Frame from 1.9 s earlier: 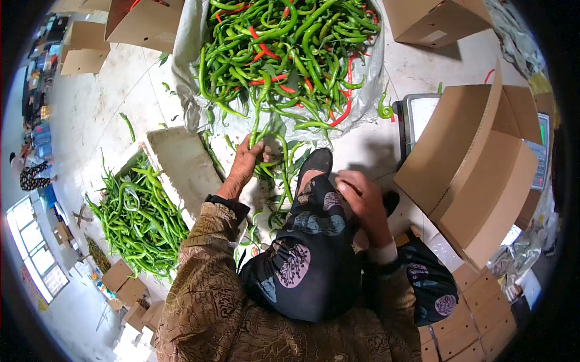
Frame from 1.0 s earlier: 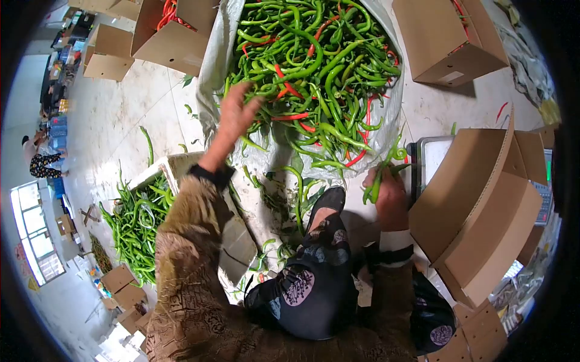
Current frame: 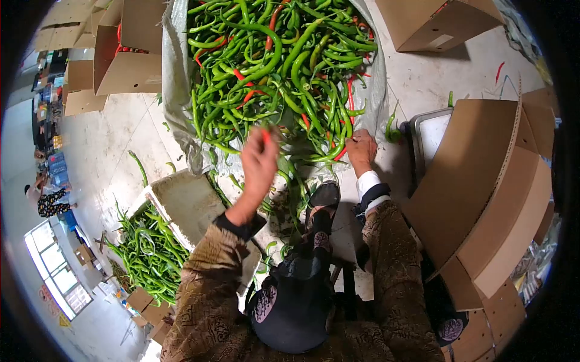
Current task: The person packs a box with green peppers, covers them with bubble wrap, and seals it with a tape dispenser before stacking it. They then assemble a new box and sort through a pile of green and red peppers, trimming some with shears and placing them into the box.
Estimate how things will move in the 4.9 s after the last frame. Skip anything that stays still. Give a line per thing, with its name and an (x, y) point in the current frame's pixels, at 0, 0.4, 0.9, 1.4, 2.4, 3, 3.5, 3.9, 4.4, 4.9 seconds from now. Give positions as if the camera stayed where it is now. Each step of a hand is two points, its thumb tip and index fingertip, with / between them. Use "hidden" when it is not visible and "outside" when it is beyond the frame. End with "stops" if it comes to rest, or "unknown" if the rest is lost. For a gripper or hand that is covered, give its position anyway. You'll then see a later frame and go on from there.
bunch of red and green peppers: hidden hidden (320, 181) (362, 190) (357, 194) (365, 194) (373, 195) (369, 195) (366, 201) (359, 200)
small green pepper: hidden hidden hidden hidden hidden hidden (325, 147) (283, 187) (216, 257) hidden
left hand: (277, 140)/(275, 129) (291, 92)/(287, 90) (298, 153)/(304, 149) (308, 92)/(308, 82) (240, 237)/(242, 223) (327, 136)/(317, 130) (328, 138)/(323, 133) (268, 185)/(273, 178) (205, 249)/(212, 228) (224, 248)/(227, 236)
right hand: (348, 140)/(356, 135) (361, 141)/(368, 138) (331, 179)/(325, 154) (356, 179)/(352, 179) (353, 184)/(350, 183) (362, 184)/(359, 184) (369, 186)/(368, 186) (364, 186)/(362, 185) (363, 191)/(361, 189) (353, 196)/(349, 194)

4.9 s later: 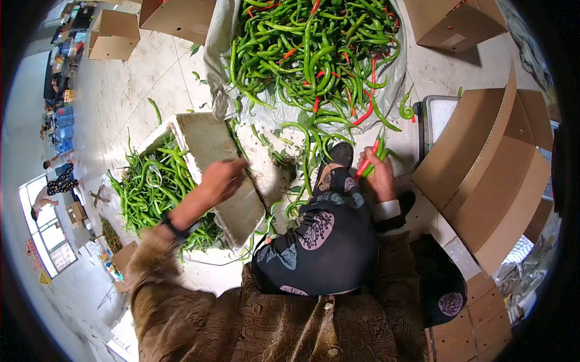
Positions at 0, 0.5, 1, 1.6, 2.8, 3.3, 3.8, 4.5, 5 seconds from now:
bunch of red and green peppers: (373, 156) (374, 160) (372, 160) (377, 160) (377, 155) (361, 129) (360, 153) (385, 162) (385, 159)
left hand: (240, 178)/(246, 167) (286, 138)/(290, 131) (190, 201)/(192, 191) (323, 122)/(323, 117) (323, 100)/(318, 85) (349, 106)/(352, 101) (352, 121)/(352, 111) (362, 123)/(360, 108) (361, 117)/(359, 113)
right hand: (369, 150)/(366, 149) (370, 155)/(366, 154) (369, 155)/(364, 155) (376, 155)/(372, 155) (375, 147)/(370, 149) (348, 127)/(350, 120) (354, 149)/(348, 143) (375, 173)/(376, 166) (371, 172)/(380, 157)

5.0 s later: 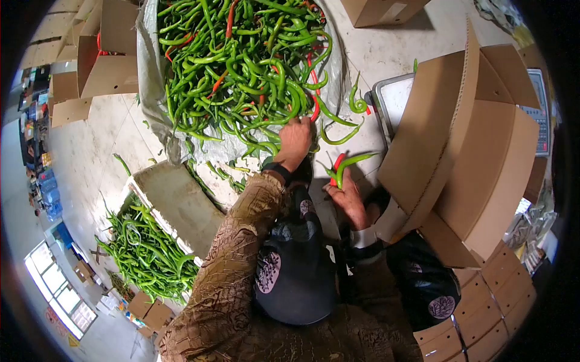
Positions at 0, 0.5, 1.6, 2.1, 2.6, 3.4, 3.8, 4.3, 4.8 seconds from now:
bunch of red and green peppers: (341, 167) (322, 170) (335, 158) (355, 156) (349, 158) (356, 163) (344, 166) (342, 149) (331, 157)
left hand: (308, 127)/(305, 123) (309, 183)/(312, 169) (264, 97)/(263, 72) (308, 171)/(323, 145) (315, 147)/(322, 115) (307, 151)/(307, 137) (316, 162)/(319, 152) (252, 112)/(245, 107) (268, 136)/(257, 123)
right hand: (329, 185)/(336, 165) (323, 169)/(319, 162) (325, 168)/(321, 171) (346, 166)/(343, 166) (341, 167)/(338, 167) (342, 167)/(343, 162) (334, 164)/(334, 156) (328, 165)/(332, 160) (322, 169)/(322, 165)

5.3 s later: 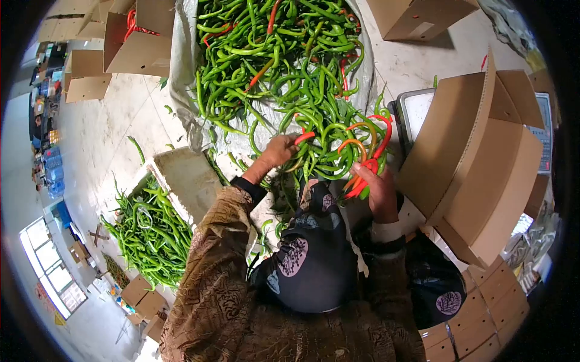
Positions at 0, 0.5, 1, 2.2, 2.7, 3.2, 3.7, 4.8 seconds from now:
bunch of red and green peppers: (368, 161) (370, 168) (359, 174) (339, 165) (350, 183) (378, 135) hidden hidden
short red pepper: (304, 138) (286, 128) (284, 144) (315, 165) (155, 222) (159, 211) stops
left hand: (298, 147)/(296, 142) (285, 150)/(294, 139) (286, 156)/(279, 155) (297, 205)/(299, 182) (182, 258)/(166, 216) (394, 119)/(389, 120) unknown
right hand: (361, 165)/(358, 160) (360, 174)/(361, 164) (353, 192)/(353, 186) (326, 171)/(329, 140) (332, 184)/(342, 148) (369, 203)/(408, 160) (407, 218)/(416, 205) (347, 179)/(345, 175)

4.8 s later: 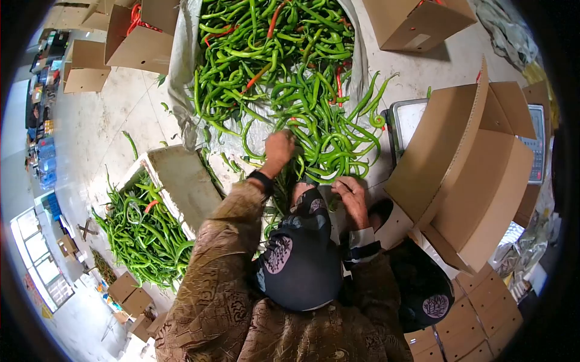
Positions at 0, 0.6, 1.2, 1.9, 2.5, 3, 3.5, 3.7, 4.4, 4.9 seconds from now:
bunch of orange-green and red peppers: hidden hidden hidden hidden hidden hidden hidden hidden (340, 158) (363, 134)
long curved red pepper: (339, 84) (339, 84) (339, 84) (327, 92) (301, 151) (295, 169) (170, 197) (150, 210) (160, 223) (160, 223)
left hand: (292, 136)/(286, 133) (292, 168)/(292, 167) (269, 165)/(277, 155) (321, 122)/(328, 113) (281, 125)/(297, 118) (276, 149)/(287, 143) (177, 215)/(168, 208) (169, 227)/(163, 222) (266, 107)/(263, 104) (310, 58)/(303, 45)
right hand: (337, 183)/(335, 179) (328, 177)/(326, 172) (331, 175)/(328, 171) (340, 171)/(338, 168) (340, 172)/(337, 165) (311, 186)/(299, 171) (324, 193)/(316, 186) (355, 167)/(346, 164) (341, 154)/(333, 149) (349, 146)/(348, 138)

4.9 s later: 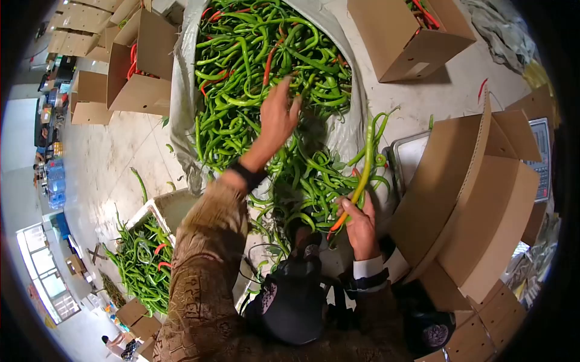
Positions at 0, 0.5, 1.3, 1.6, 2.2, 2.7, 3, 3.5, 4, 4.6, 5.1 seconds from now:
bunch of orange-green and red peppers: (360, 186) (359, 188) (369, 188) (364, 187) (360, 187) (369, 186) (372, 193) (380, 222) (385, 231) stops
handful of green peppers: hidden hidden hidden hidden (327, 100) (312, 116) (291, 184) (296, 213) (321, 217) (337, 213) (337, 213)
curved orange-green pepper: hidden hidden hidden hidden hidden hidden hidden hidden (316, 202) (323, 188) (294, 181)
left hand: (304, 110)/(296, 96) (302, 125)/(296, 119) (304, 108)/(297, 99) (340, 190)/(341, 179) (331, 87)/(335, 90) (303, 121)/(311, 121) (283, 207)/(288, 194) (279, 216)/(286, 200) (299, 246)/(311, 235) (304, 208)/(309, 194) (300, 211)/(303, 202)
right hand: (345, 199)/(345, 191) (349, 199)/(347, 194) (361, 200)/(359, 192) (357, 194)/(355, 186) (347, 203)/(349, 197) (356, 202)/(357, 197) (359, 209)/(359, 204) (360, 239)/(364, 228) (362, 248)/(368, 239) stops

